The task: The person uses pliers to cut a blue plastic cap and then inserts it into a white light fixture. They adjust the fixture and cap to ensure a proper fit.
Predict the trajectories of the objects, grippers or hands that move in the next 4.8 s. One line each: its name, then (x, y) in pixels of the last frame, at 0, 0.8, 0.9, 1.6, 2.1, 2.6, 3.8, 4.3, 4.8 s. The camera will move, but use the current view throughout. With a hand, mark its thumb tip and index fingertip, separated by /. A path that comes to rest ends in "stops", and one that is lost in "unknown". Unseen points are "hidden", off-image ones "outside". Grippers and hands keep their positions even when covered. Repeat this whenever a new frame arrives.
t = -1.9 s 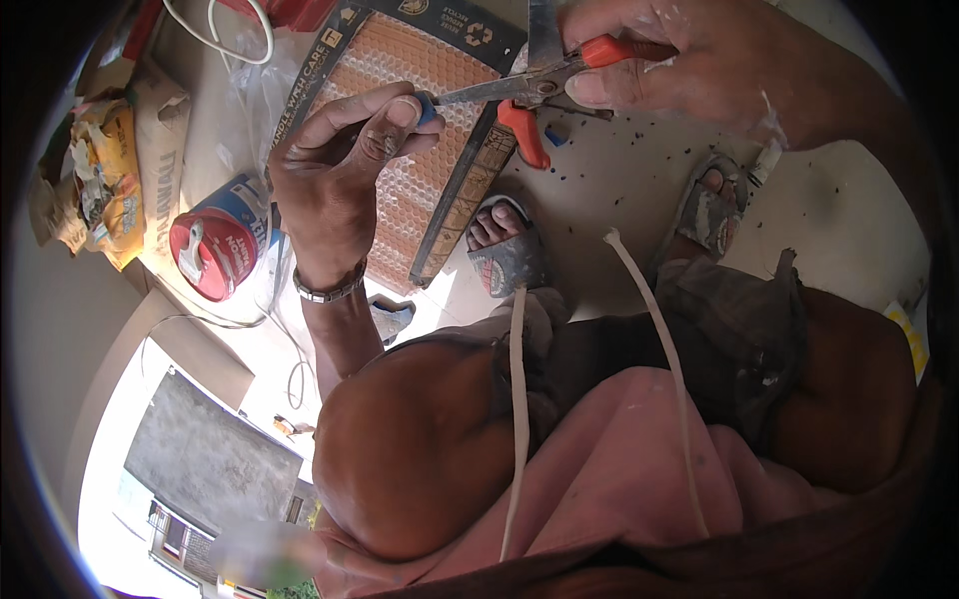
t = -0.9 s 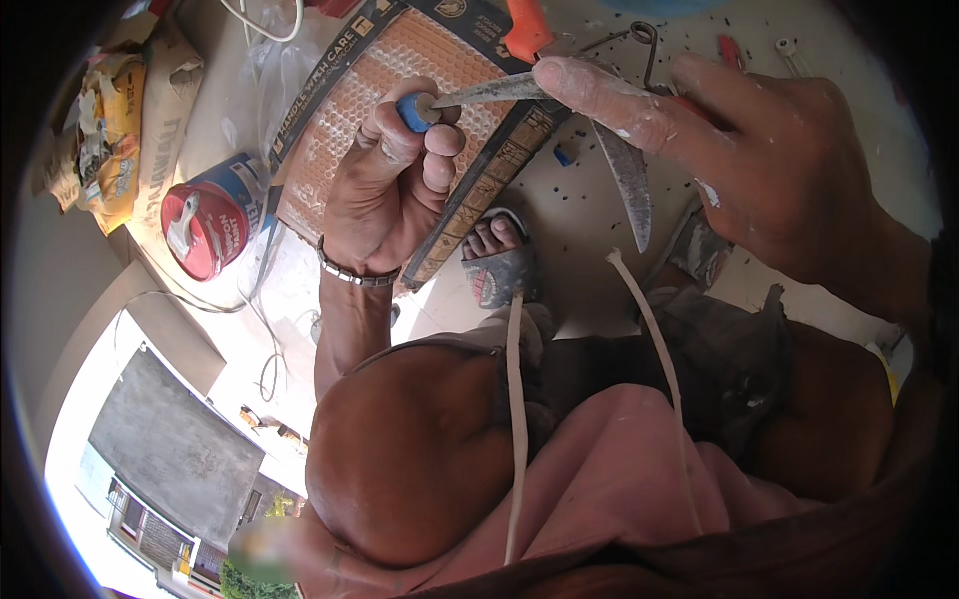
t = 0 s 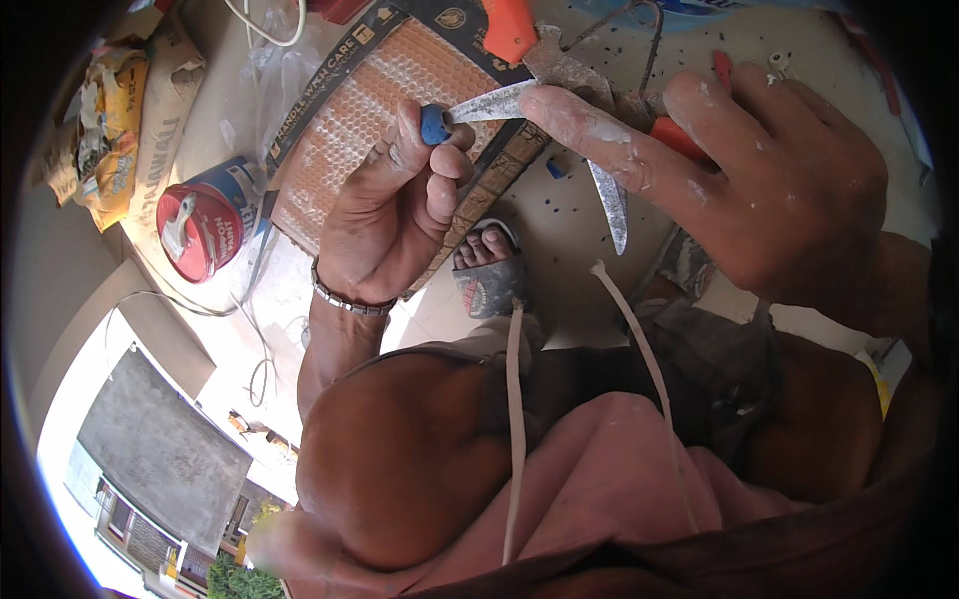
small blue plastic cap: (435, 124) (438, 88) (438, 90) (447, 99) (431, 94) (480, 74) (462, 116) (483, 106) (505, 95)
orange-handled metal snips: (569, 85) (559, 56) (556, 57) (553, 82) (545, 100) (604, 73) (568, 94) (588, 150) (611, 103)
left hand: (386, 128)/(419, 110) (391, 86)/(425, 82) (387, 86)/(425, 83) (404, 92)/(430, 77) (413, 93)/(426, 77) (474, 91)/(480, 55) (454, 80)/(438, 143) (480, 117)/(484, 123) (517, 104)/(514, 92)
right hand: (674, 126)/(553, 102) (666, 94)/(552, 73) (651, 86)/(527, 74) (631, 153)/(598, 147) (629, 127)/(611, 124) (671, 103)/(675, 122) (641, 117)/(547, 95) (623, 156)/(597, 171) (700, 152)/(667, 140)

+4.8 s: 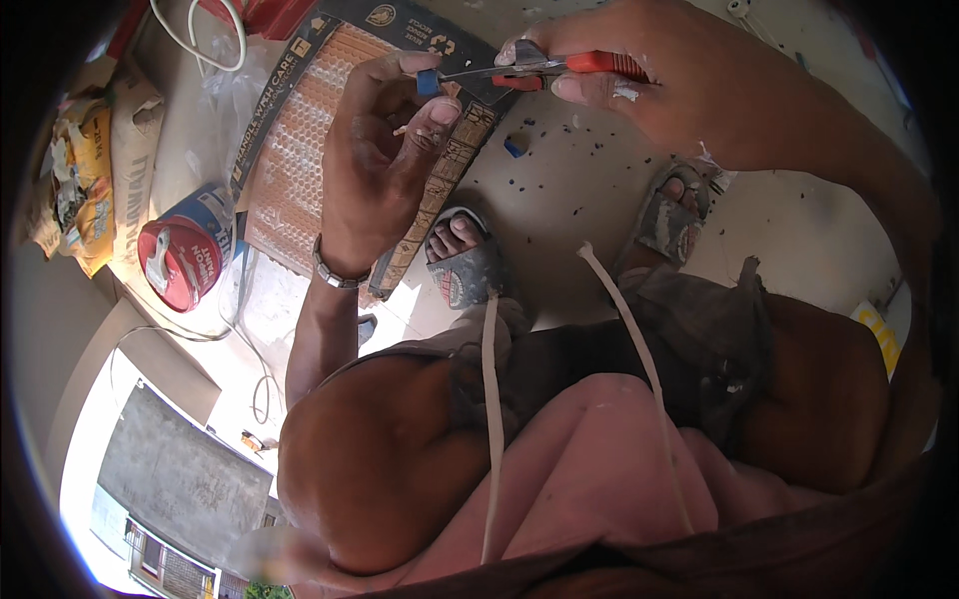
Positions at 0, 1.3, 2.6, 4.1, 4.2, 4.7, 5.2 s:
small blue plastic cap: (429, 82) (378, 124) (251, 117) (217, 171) (218, 174) (219, 158) (225, 170)
orange-handled metal snips: (532, 67) (622, 72) outside (308, 149) (310, 152) (320, 141) (311, 157)
left hand: (439, 88)/(440, 77) (342, 145)/(391, 66) (242, 148)/(242, 105) (214, 204)/(207, 182) (216, 205)/(206, 186) (193, 191)/(208, 143) (207, 206)/(213, 183)
right hand: (639, 102)/(603, 96) (652, 109)/(610, 27) (433, 21)/(391, 2) (311, 184)/(296, 139) (309, 191)/(300, 148) (326, 186)/(311, 135) (315, 199)/(299, 135)

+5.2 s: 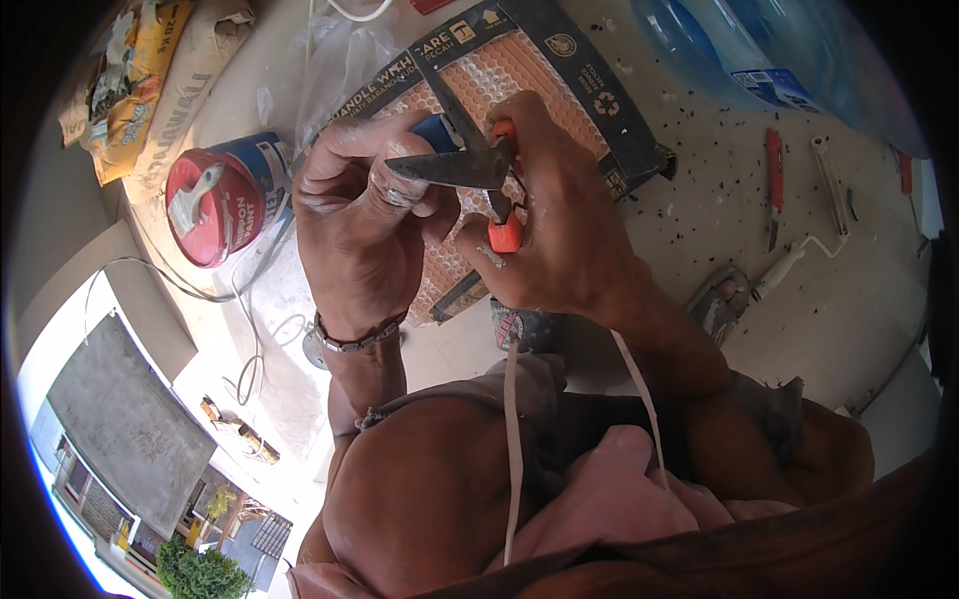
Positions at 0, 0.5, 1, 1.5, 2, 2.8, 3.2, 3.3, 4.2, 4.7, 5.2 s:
small blue plastic cap: (436, 136) (446, 143) (441, 145) (431, 119) (426, 123) (409, 135) (421, 148) (419, 152) (431, 168) (435, 162) (434, 188)
orange-handled metal snips: (491, 166) (493, 170) (493, 178) (500, 160) (492, 164) (519, 147) (490, 167) (490, 168) (541, 151) (504, 175) (506, 200)
left hand: (397, 171)/(398, 142) (396, 173)/(416, 123) (413, 181)/(421, 132) (373, 147)/(401, 83) (378, 152)/(407, 96) (338, 150)/(406, 104) (347, 164)/(399, 136) (354, 168)/(401, 138) (344, 162)/(419, 130) (379, 189)/(411, 119) (405, 217)/(417, 172)
right hand: (471, 212)/(492, 137) (452, 212)/(490, 136) (453, 224)/(502, 165) (468, 214)/(500, 154) (464, 217)/(501, 151) (484, 210)/(507, 148) (489, 212)/(508, 147) (489, 215)/(510, 150) (505, 206)/(520, 140) (498, 215)/(522, 158) (487, 233)/(524, 181)

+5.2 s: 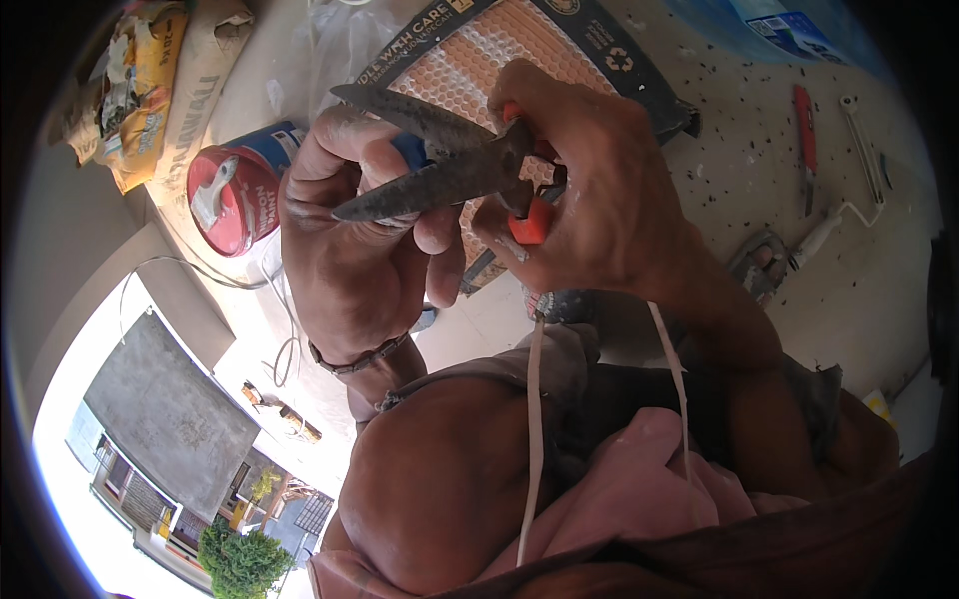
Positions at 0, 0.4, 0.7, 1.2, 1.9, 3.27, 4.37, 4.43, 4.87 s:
small blue plastic cap: (409, 151) (443, 183) (411, 118) (419, 109) (440, 102) (428, 153) (414, 122) (411, 122) (374, 132)
orange-handled metal snips: (506, 160) (515, 162) (561, 98) (545, 114) (555, 95) (510, 152) (488, 150) stops
left hand: (377, 184)/(394, 138) (385, 179)/(403, 153) (355, 150)/(393, 77) (385, 169)/(360, 66) (396, 153)/(364, 67) (396, 179)/(369, 139) (400, 185)/(369, 118) (399, 188)/(365, 120) (321, 188)/(338, 99)
right hand: (493, 197)/(521, 138) (491, 188)/(518, 151) (490, 174)/(521, 120) (527, 194)/(528, 112) (541, 165)/(540, 96) (513, 199)/(529, 153) (490, 204)/(509, 140) (487, 208)/(506, 145) (488, 192)/(502, 133)

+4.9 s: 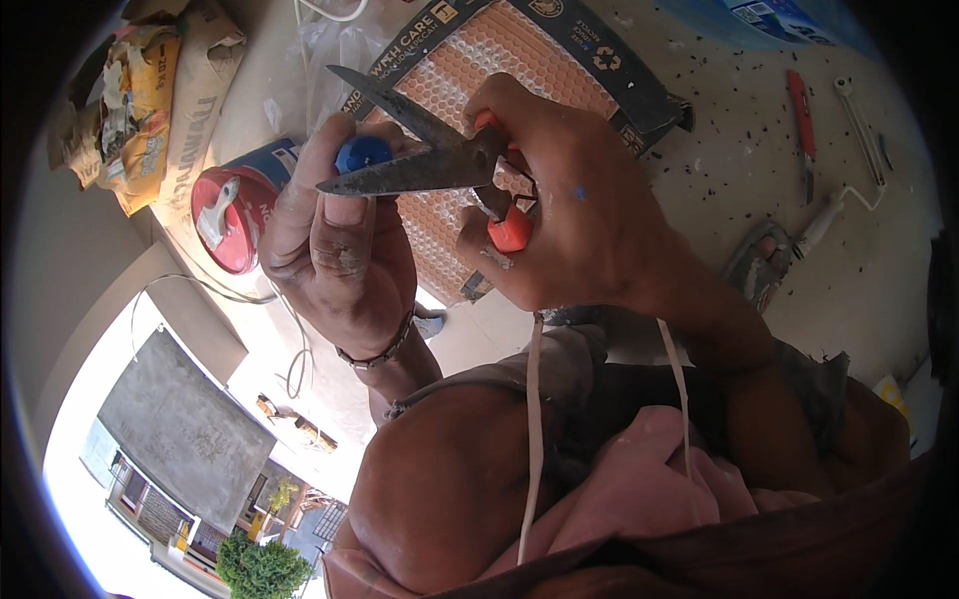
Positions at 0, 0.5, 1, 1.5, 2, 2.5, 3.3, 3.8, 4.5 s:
small blue plastic cap: (363, 156) (389, 156) (376, 159) (399, 152) (399, 162) (385, 156) (378, 147) (366, 182) (349, 175)
orange-handled metal snips: (479, 160) (471, 165) (511, 118) (479, 152) (471, 165) (465, 144) (464, 156) (455, 179) (469, 153)
left hand: (316, 213)/(327, 125) (356, 208)/(349, 127) (311, 199)/(339, 110) (325, 201)/(363, 138) (332, 205)/(353, 162) (323, 192)/(339, 132) (359, 190)/(352, 136) (354, 213)/(342, 149) (309, 215)/(325, 143)
right hand: (481, 204)/(489, 145) (472, 213)/(484, 147) (474, 184)/(492, 130) (467, 196)/(484, 138) (458, 206)/(479, 124) (452, 193)/(480, 146) (466, 214)/(478, 154) stops

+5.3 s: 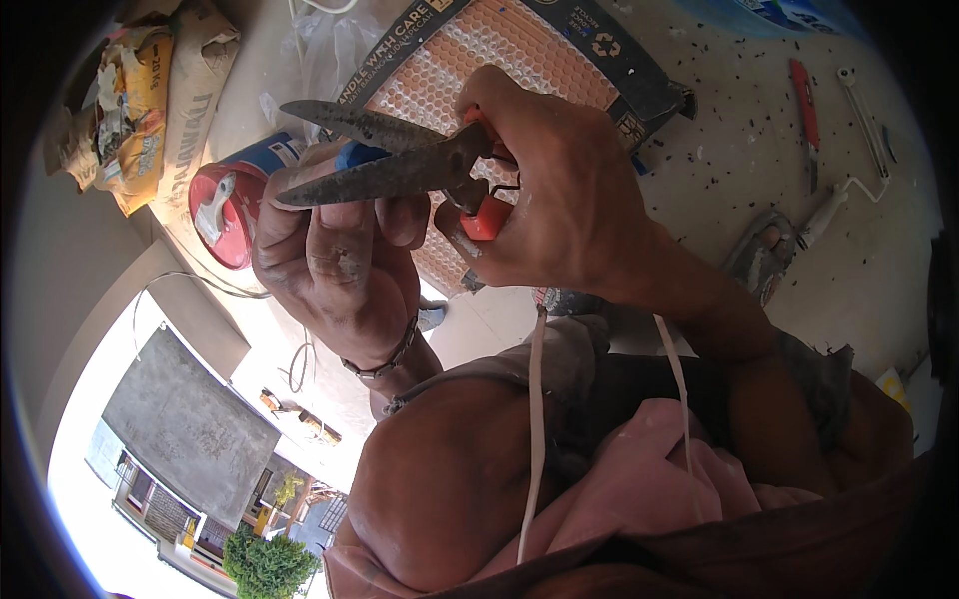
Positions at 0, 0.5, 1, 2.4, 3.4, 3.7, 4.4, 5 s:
small blue plastic cap: (363, 157) (336, 149) (364, 157) (352, 169) (354, 219) (339, 229) (362, 217) (323, 165)
orange-handled metal snips: (456, 160) (454, 162) (448, 161) (441, 166) (439, 194) (436, 208) (443, 196) (481, 81)
left hand: (320, 194)/(343, 148) (285, 193)/(294, 129) (303, 205)/(334, 142) (318, 208)/(333, 149) (327, 258)/(340, 190) (319, 266)/(317, 202) (331, 244)/(328, 185) (276, 190)/(320, 132)
right hand: (457, 208)/(479, 141) (443, 226)/(465, 165) (432, 215)/(457, 138) (445, 215)/(459, 147) (451, 227)/(453, 157) (451, 244)/(450, 176) (443, 236)/(445, 152) (458, 152)/(499, 104)

